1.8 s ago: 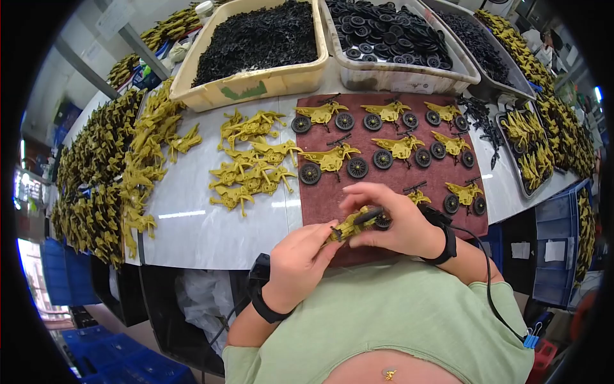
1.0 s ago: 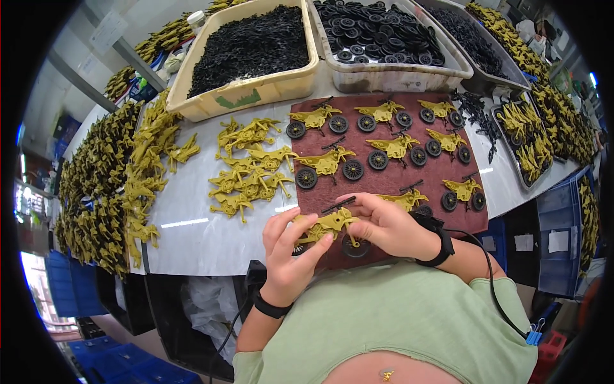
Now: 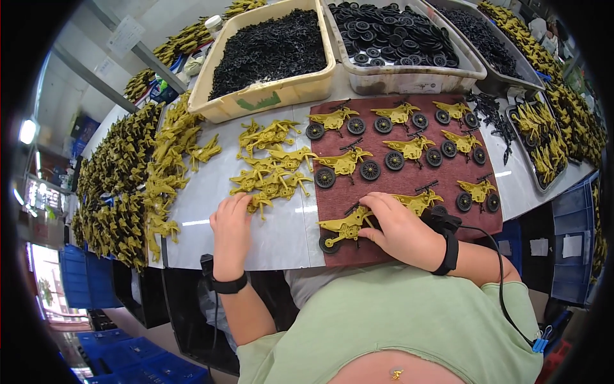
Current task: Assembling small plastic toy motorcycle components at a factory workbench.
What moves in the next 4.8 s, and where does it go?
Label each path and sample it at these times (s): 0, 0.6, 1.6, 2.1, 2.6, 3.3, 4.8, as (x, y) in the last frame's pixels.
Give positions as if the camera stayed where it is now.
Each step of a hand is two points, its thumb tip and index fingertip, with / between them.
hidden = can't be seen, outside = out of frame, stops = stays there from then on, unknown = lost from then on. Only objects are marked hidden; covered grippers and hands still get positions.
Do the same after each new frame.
yellow toy motorcycle: (348, 228) (361, 218) stops
yellow toy motorcycle: (418, 203) (418, 203) (429, 201) (427, 201) (438, 207) (444, 210) (431, 221)
yellow motorcycle half shell: (254, 203) (286, 206) (432, 200) (430, 199) hidden hidden hidden
left hand: (246, 219)/(247, 197) (284, 230)/(281, 199) (412, 221)/(417, 201) (405, 222)/(413, 198) (412, 226)/(420, 204) (419, 225)/(431, 204) (409, 215)/(408, 231)
right hand: (365, 232)/(365, 196) (427, 188)/(424, 169) (454, 193)/(451, 182) (452, 196)/(450, 187) (442, 213)/(440, 189) (441, 217)/(437, 197) (460, 223)/(449, 178)

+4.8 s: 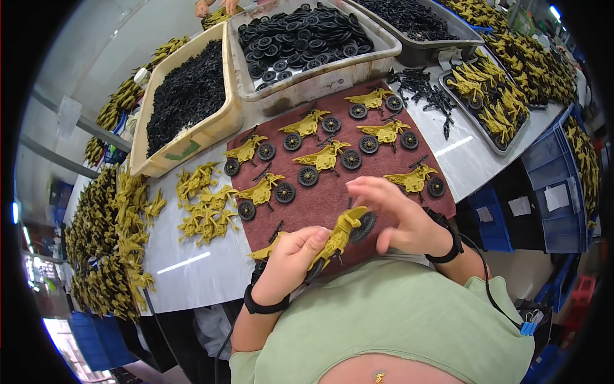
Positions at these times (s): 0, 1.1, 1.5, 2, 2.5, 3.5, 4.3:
yellow toy motorcycle: (338, 238) (338, 217) (336, 211) (332, 206) (342, 226) (332, 227) (333, 225)
yellow motorcycle half shell: hidden hidden hidden hidden hidden (219, 221) (260, 187)
left hand: (323, 232)/(334, 245) (337, 238)/(331, 216) (328, 239)/(332, 215) (329, 247)/(339, 220) (340, 241)/(333, 221) (227, 236)/(222, 213) (266, 212)/(254, 178)
right hand: (374, 233)/(355, 186) (357, 243)/(365, 209) (354, 235)/(361, 229) (352, 234)/(362, 229) (361, 232)/(352, 207) (378, 223)/(344, 210) (405, 179)/(392, 163)

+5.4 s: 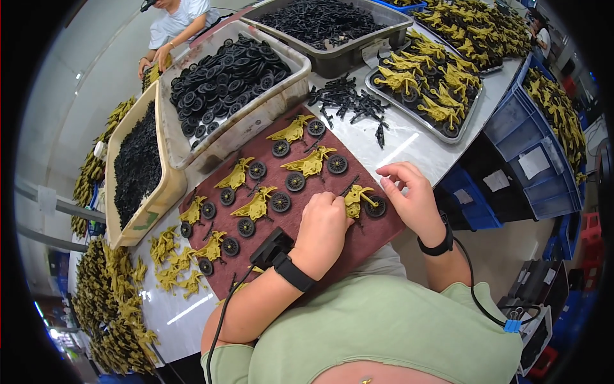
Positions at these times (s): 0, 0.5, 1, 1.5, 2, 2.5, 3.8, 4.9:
yellow toy motorcycle: (352, 201) (354, 200) (357, 218) (347, 213) (335, 223) (327, 232) (306, 233) (306, 233)
yellow motorcycle half shell: hidden hidden hidden hidden hidden hidden (178, 280) (215, 256)
left hand: (348, 223)/(343, 203) (342, 216)/(337, 206) (360, 231)/(355, 214) (347, 229)/(347, 208) (325, 233)/(317, 202) (310, 236)/(314, 218) (178, 299)/(171, 290) (219, 274)/(209, 257)
right hand: (385, 181)/(381, 173) (385, 201)/(363, 187) (368, 221)/(363, 197) (363, 216)/(354, 196) (359, 220)/(351, 191) (349, 232)/(340, 212) (312, 197)/(310, 183) (250, 243)/(247, 228)

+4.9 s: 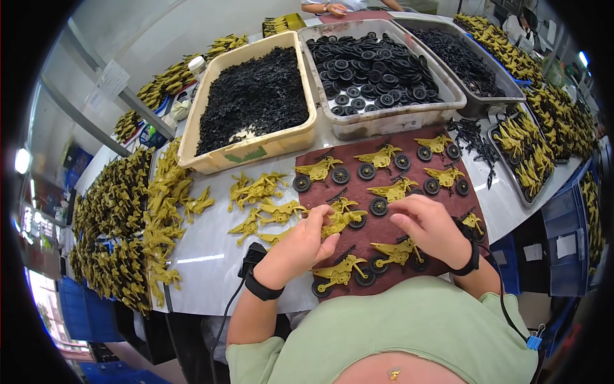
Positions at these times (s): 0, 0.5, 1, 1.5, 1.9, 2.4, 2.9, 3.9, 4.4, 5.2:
yellow toy motorcycle: (336, 211) (339, 216) (334, 214) (334, 213) (334, 212) (357, 223) (356, 232) (347, 229) stops
left hand: (334, 239)/(331, 220) (333, 241)/(347, 211) (325, 230)/(324, 207) (329, 229)/(327, 208) (327, 231)/(327, 210) (345, 239)/(348, 222) (353, 245)/(351, 230) (338, 238)/(338, 219) (349, 252)/(354, 221) (337, 243)/(343, 218)
right hand: (394, 220)/(393, 206) (365, 230)/(362, 224) (379, 216)/(378, 206) (386, 218)/(384, 210) (387, 218)/(383, 211) (370, 231)/(360, 204) (368, 240)/(361, 224) (366, 233)/(361, 214) (371, 211)/(359, 210) (376, 237)/(368, 225)

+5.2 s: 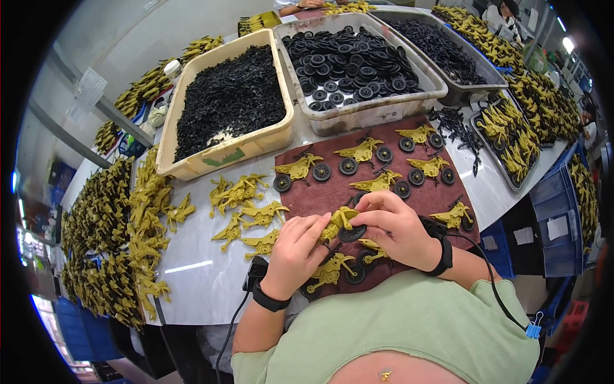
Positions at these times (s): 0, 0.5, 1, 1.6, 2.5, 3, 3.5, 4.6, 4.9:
yellow toy motorcycle: (335, 226) (340, 233) (338, 229) (319, 219) (323, 211) stops
yellow motorcycle half shell: (262, 245) (262, 245) (262, 245) (262, 245) (292, 225) (402, 176) (402, 176) (391, 178) (392, 178)
left hand: (322, 243)/(327, 216) (324, 246)/(334, 220) (328, 244)/(320, 219) (302, 221)/(296, 215) (269, 253)/(267, 226) (367, 200)/(369, 180) (368, 201)/(370, 184) stops
right hand: (363, 234)/(353, 223) (351, 230)/(345, 206) (361, 231)/(353, 211) (374, 203)/(373, 174) (424, 181)/(420, 171) (443, 186)/(439, 179) (446, 188)/(442, 180) (384, 205)/(389, 207) (384, 208)/(395, 207)

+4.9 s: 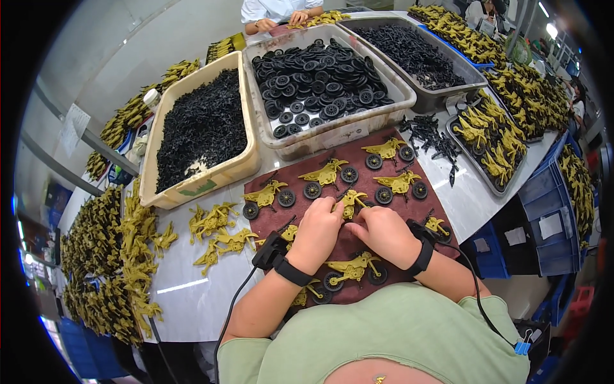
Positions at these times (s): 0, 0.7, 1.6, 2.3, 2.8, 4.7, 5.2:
yellow toy motorcycle: (347, 204) (367, 220) (364, 234) (352, 241) (351, 247) (344, 251) (339, 206)
left hand: (339, 220)/(341, 205) (357, 239)/(362, 215) (355, 252)/(360, 234) (341, 252)/(334, 227) (344, 258)/(336, 240) (356, 261)/(350, 236) (346, 219)/(335, 195)
right hand: (352, 228)/(364, 226) (377, 225)/(370, 199) (373, 239)/(369, 210) (370, 249)/(364, 219) (368, 246)/(357, 230) (380, 234)/(374, 229) (426, 216)/(420, 200)

